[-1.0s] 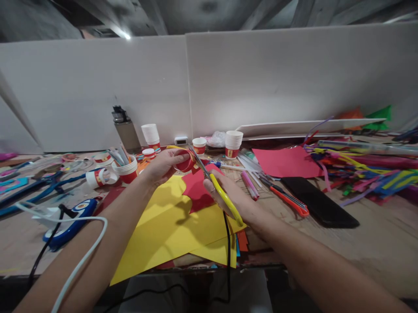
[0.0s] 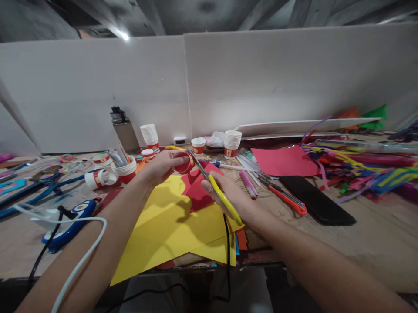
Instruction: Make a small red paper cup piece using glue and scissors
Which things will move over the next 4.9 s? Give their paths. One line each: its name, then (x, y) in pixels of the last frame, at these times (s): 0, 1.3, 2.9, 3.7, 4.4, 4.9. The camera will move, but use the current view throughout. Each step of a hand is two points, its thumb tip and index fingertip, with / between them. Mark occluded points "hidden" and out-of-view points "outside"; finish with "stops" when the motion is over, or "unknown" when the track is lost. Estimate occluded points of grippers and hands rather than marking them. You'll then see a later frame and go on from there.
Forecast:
small red paper cup piece: (184, 163) (172, 172) (173, 164) (178, 171) (178, 167) (174, 166)
yellow-handled scissors: (211, 179) (241, 173) hidden (239, 173) (249, 161) (209, 172)
red paper sheet with scalloped cut edge: (199, 189) (199, 189) (187, 190) stops
left hand: (191, 160)/(191, 161) (175, 169)/(173, 167) (174, 162)/(171, 157) (180, 163)/(179, 161) (182, 164)/(179, 160) (180, 161)/(174, 157)
right hand: (201, 184)/(208, 189) (241, 177)/(245, 172) (190, 169)/(191, 169) (237, 169)/(240, 168) (249, 169)/(254, 157) (207, 176)/(203, 159)

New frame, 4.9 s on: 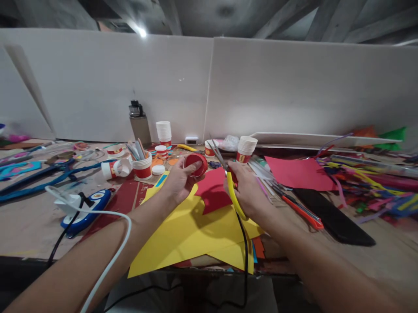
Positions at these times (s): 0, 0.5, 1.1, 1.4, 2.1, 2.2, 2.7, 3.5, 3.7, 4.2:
small red paper cup piece: (195, 166) (202, 170) (202, 172) stops
yellow-handled scissors: (229, 176) (226, 183) (224, 184) stops
left hand: (203, 161)/(195, 157) (209, 168)/(202, 163) stops
right hand: (227, 179)/(223, 161) (223, 188)/(221, 171) (222, 188)/(220, 172) (221, 188)/(220, 173) (222, 188)/(221, 174) (223, 188)/(221, 174) (223, 190)/(221, 174) (224, 190)/(221, 176) (225, 191)/(222, 177) (226, 191)/(222, 180)

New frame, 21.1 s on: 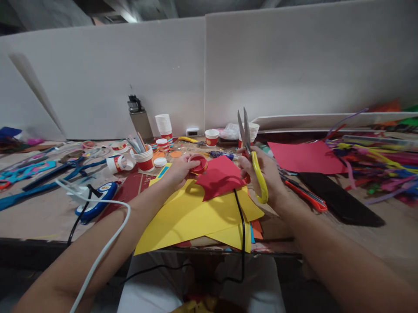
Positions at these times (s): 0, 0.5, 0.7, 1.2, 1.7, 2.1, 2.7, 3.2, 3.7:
small red paper cup piece: (198, 164) (193, 161) (194, 170) (191, 169) (177, 156) (174, 154) (184, 161) (178, 161) (192, 167)
yellow-handled scissors: (253, 157) (264, 151) (270, 148) (242, 166) (241, 167) (229, 186) (232, 172) (230, 173) (235, 166)
red paper sheet with scalloped cut edge: (221, 177) (221, 177) (221, 177) (221, 177) (216, 177) (203, 188) (195, 191) stops
left hand: (202, 163)/(202, 157) (195, 157)/(197, 152) (199, 167)/(200, 162) (198, 164)/(198, 163) (178, 147)/(178, 146) (174, 147)/(173, 143) (186, 155)/(188, 153) (181, 152)/(183, 152) (193, 160)/(198, 155)

